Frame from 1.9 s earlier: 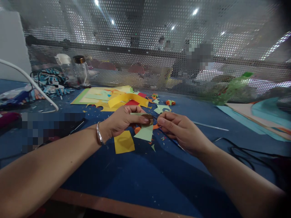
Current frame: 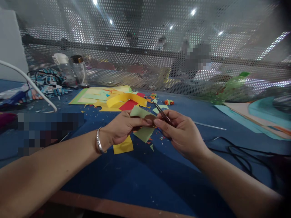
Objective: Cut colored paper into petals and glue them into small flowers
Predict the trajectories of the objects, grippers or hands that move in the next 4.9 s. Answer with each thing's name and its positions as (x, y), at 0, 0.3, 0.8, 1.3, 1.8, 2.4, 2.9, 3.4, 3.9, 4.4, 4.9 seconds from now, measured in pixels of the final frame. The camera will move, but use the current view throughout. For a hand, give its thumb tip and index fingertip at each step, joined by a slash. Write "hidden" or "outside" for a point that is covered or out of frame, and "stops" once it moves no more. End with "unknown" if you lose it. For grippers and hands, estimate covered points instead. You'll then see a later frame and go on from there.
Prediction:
light green paper piece: (143, 128) (138, 123) (137, 123) (137, 124) (138, 125) (143, 113) (139, 109) stops
small dark scissors: (162, 113) (157, 112) (153, 117) (154, 117) (155, 118) (164, 117) (159, 111) (155, 115) stops
left hand: (155, 123)/(152, 120) (152, 117)/(149, 115) (151, 118)/(149, 117) (151, 119)/(149, 118) (150, 120)/(149, 119) (156, 127)/(145, 122) (150, 116)/(144, 117) (152, 115)/(145, 116) (153, 116)/(145, 116) (154, 116)/(148, 116) (154, 117)/(149, 116)
right hand: (154, 118)/(157, 121) (160, 114)/(157, 122) (154, 118)/(155, 127) (155, 117)/(157, 127) (155, 119)/(156, 127) (153, 120)/(157, 123) (160, 113)/(158, 122) (155, 117)/(156, 126) (155, 117)/(157, 127) (156, 117)/(159, 128) (157, 116)/(162, 128)

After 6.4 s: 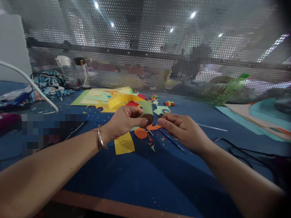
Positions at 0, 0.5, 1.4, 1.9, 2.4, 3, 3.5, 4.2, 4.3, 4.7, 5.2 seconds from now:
light green paper piece: (147, 108) (150, 111) (153, 117) (154, 121) (151, 120) (144, 112) (141, 107) (142, 107) (142, 107) (146, 106) (149, 106)
round brown template: (146, 119) (146, 120) (146, 125) (146, 128) (146, 127) (155, 120) (148, 118) (149, 119) (150, 119) (148, 118) (147, 118)
small dark scissors: (157, 118) (157, 120) hidden hidden (154, 123) (166, 112) (156, 115) (156, 117) stops
left hand: (153, 122)/(143, 122) (151, 124)/(146, 124) (148, 131)/(149, 130) (147, 135)/(150, 133) (151, 135)/(149, 128) (160, 125)/(159, 121) (154, 118)/(154, 116) (154, 119)/(153, 119) (154, 119)/(154, 118) (151, 118)/(151, 118) (151, 120)/(150, 120)
right hand: (158, 120)/(168, 132) (157, 121)/(167, 133) (155, 126)/(160, 135) (154, 129)/(157, 135) (149, 127)/(155, 130) (157, 118)/(159, 122) (159, 115)/(158, 125) (157, 118)/(158, 128) (158, 118)/(159, 129) (158, 118)/(161, 130) (157, 119)/(164, 131)

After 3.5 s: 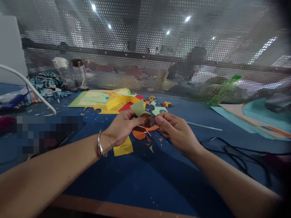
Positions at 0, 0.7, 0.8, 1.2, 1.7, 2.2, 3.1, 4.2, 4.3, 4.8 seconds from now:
light green paper piece: (139, 109) (140, 109) (140, 109) (144, 107) (147, 108) (151, 111) (153, 115) (155, 123) (156, 124) (156, 126)
round brown template: (146, 119) (147, 120) (147, 120) (145, 119) (145, 119) (144, 121) (144, 121) (142, 125) stops
left hand: (151, 119)/(151, 118) (151, 120)/(151, 120) (151, 120)/(151, 119) (148, 120)/(149, 119) (149, 121)/(147, 121) (149, 123)/(145, 125) (147, 125)/(145, 127) (144, 130)/(141, 131) (144, 130)/(142, 132) (143, 133)/(145, 134)
right hand: (156, 117)/(155, 126) (154, 120)/(156, 129) (155, 119)/(156, 129) (155, 120)/(158, 130) (154, 120)/(162, 132) (153, 121)/(157, 132) (153, 124)/(155, 132) (153, 126)/(153, 132) (153, 127)/(154, 132) (154, 129)/(156, 134)

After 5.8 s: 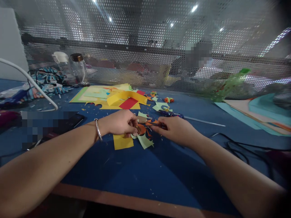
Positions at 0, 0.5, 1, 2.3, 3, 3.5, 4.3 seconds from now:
small dark scissors: (156, 125) (158, 127) (156, 128) (162, 136) stops
orange paper circle: (141, 130) (141, 130) (141, 129) (147, 116) (149, 119) (150, 119) (151, 120)
left hand: (139, 135)/(137, 132) (137, 118)/(127, 125) (141, 125)/(134, 123) (155, 122)/(155, 122) (153, 121)/(151, 117) (152, 120)/(151, 118) (149, 122)/(149, 125)
right hand: (152, 127)/(162, 131) (153, 128)/(162, 132) (155, 131)/(161, 131) (156, 122)/(156, 125) (154, 122)/(156, 125) (154, 121)/(156, 124) (155, 124)/(158, 129)

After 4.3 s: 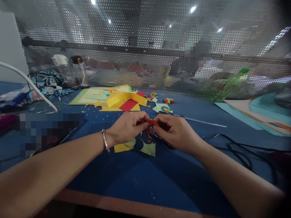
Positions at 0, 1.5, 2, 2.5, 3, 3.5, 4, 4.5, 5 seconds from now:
orange paper circle: (151, 123) (148, 123) (151, 127) (146, 125) (145, 121) (145, 123) (151, 121) stops
left hand: (149, 124)/(149, 127) (147, 128)/(140, 128) (150, 125)/(149, 118) (147, 125)/(147, 123) (147, 120)/(144, 118) (150, 121)/(148, 121) (156, 125)/(153, 122) (152, 126)/(151, 123) (151, 126)/(151, 125)
right hand: (155, 127)/(158, 132) (155, 127)/(158, 131) (156, 131)/(157, 133) (156, 124)/(158, 127) (154, 127)/(150, 126) (154, 127)/(150, 127) (154, 125)/(154, 126) stops

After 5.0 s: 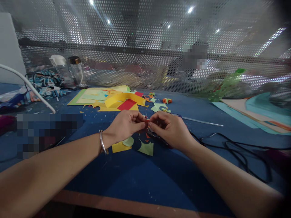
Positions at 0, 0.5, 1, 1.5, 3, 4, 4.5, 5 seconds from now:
orange paper circle: (147, 122) (146, 124) (145, 126) (147, 126) (144, 141) stops
light green paper circle: (128, 142) (128, 142) (128, 142) (128, 142) (128, 141) (144, 123) (147, 121) (148, 121)
left hand: (149, 126)/(148, 125) (148, 128)/(147, 127) (150, 130)/(149, 132) (153, 131)/(151, 133) (131, 141)/(131, 138) (148, 122)/(144, 121) (151, 126)/(146, 120) (150, 123)/(145, 121)
right hand: (149, 124)/(150, 125) (149, 126)/(149, 127) (150, 125)/(151, 127) (150, 124)/(152, 127) (149, 138)/(150, 142) (150, 127)/(149, 129) (151, 124)/(152, 125) (151, 124)/(152, 125)

